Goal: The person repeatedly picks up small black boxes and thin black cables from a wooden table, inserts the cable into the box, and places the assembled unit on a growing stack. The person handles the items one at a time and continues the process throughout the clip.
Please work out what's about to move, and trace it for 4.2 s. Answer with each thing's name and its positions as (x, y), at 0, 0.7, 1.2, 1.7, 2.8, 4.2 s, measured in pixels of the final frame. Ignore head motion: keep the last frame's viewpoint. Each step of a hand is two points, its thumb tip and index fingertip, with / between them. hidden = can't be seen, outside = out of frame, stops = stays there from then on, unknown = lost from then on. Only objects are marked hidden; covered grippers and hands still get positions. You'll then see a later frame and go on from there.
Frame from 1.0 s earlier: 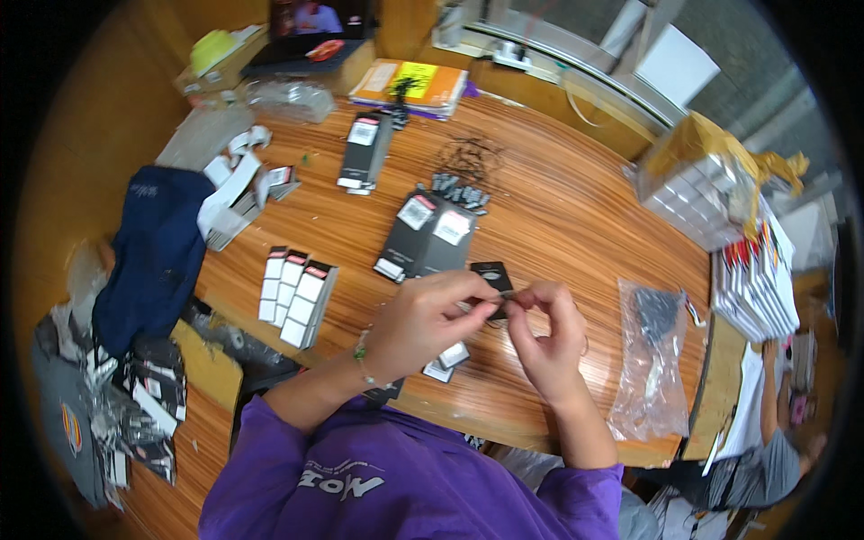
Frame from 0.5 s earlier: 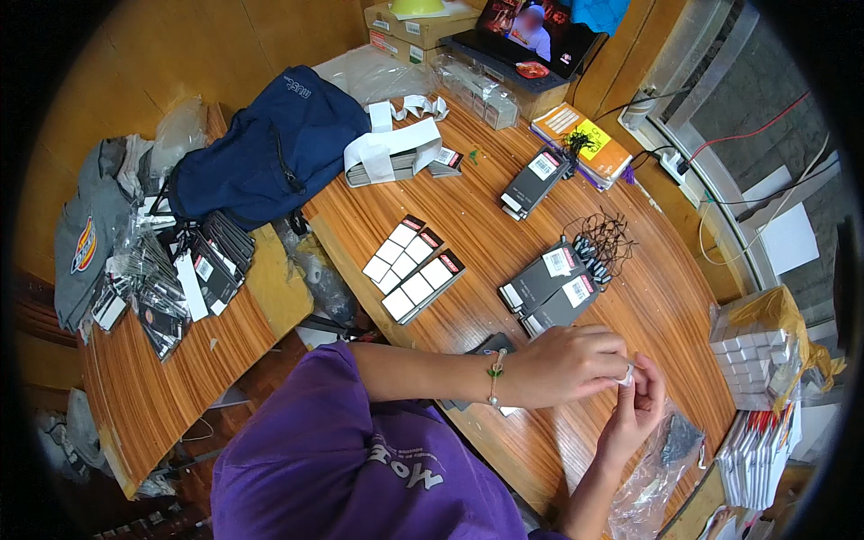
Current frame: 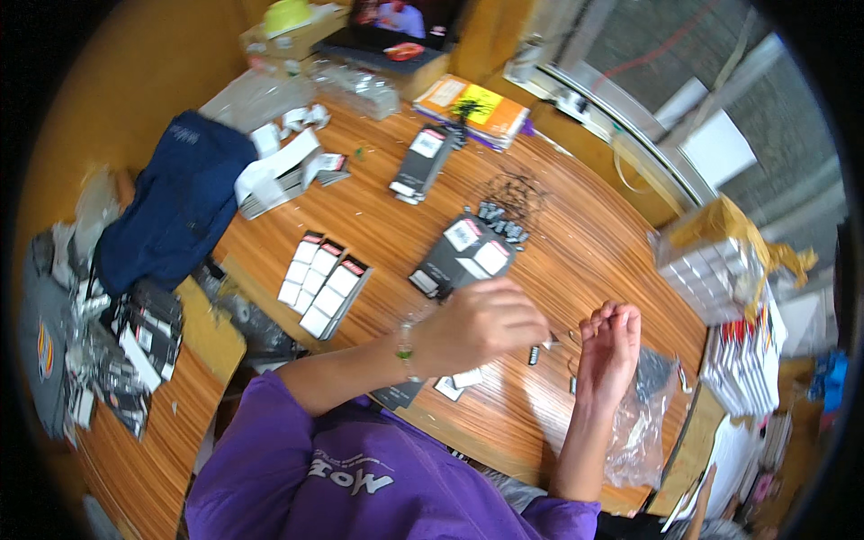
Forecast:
black hang tag with barcode label: hidden (533, 374) (533, 317) (520, 345) (523, 364) (535, 355)
black string with plastic seal: (537, 350) (568, 339) (548, 344) (540, 344) (555, 318) (582, 297)
left hand: (525, 345)/(536, 337) (533, 359)/(530, 338) (536, 344)/(537, 329) (532, 350)/(529, 338) (538, 333)/(536, 289) (538, 359)/(559, 318)
right hand: (622, 314)/(619, 313) (638, 341)/(628, 336) (546, 350)/(556, 328) (536, 353)/(551, 336) (579, 318)/(559, 332) (592, 324)/(578, 327)

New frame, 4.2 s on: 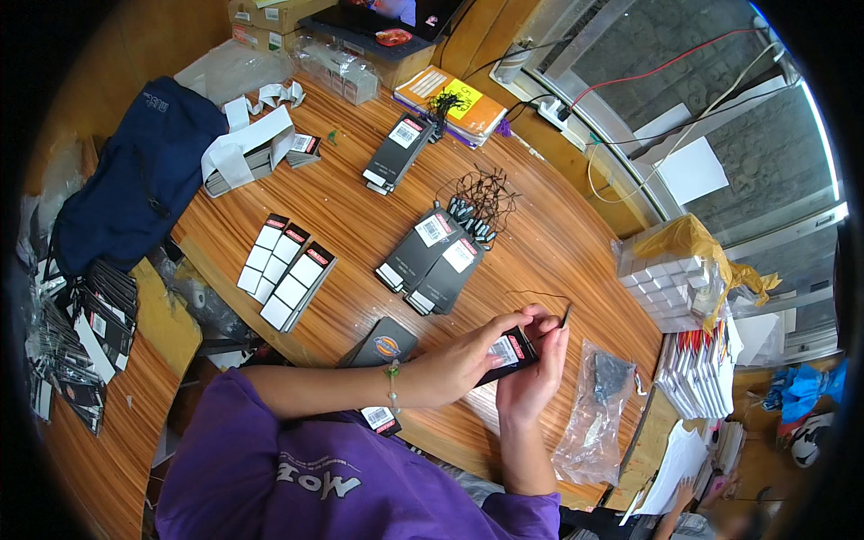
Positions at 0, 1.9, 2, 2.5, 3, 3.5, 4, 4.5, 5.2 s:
black hang tag with barcode label: (502, 356) (448, 277) stops
small barcode tag: (381, 420) (381, 420) (381, 420) (382, 415) (391, 410) (416, 423) (410, 417) (452, 398) (461, 406)
left hand: (506, 361)/(530, 322) (311, 320)/(317, 278) (309, 325)/(315, 286) (305, 324)/(307, 298) (307, 366)/(304, 352) (318, 376)/(321, 355) (308, 346)/(310, 318) (320, 387)/(332, 372) (311, 395)/(338, 381)
right hand: (562, 330)/(547, 331) (526, 219)/(531, 218) (524, 234)/(528, 230) (395, 431)/(415, 415) (388, 430)/(400, 416) (403, 431)/(428, 414) (397, 420)/(423, 402) (457, 424)/(472, 404) (459, 421)/(472, 406)

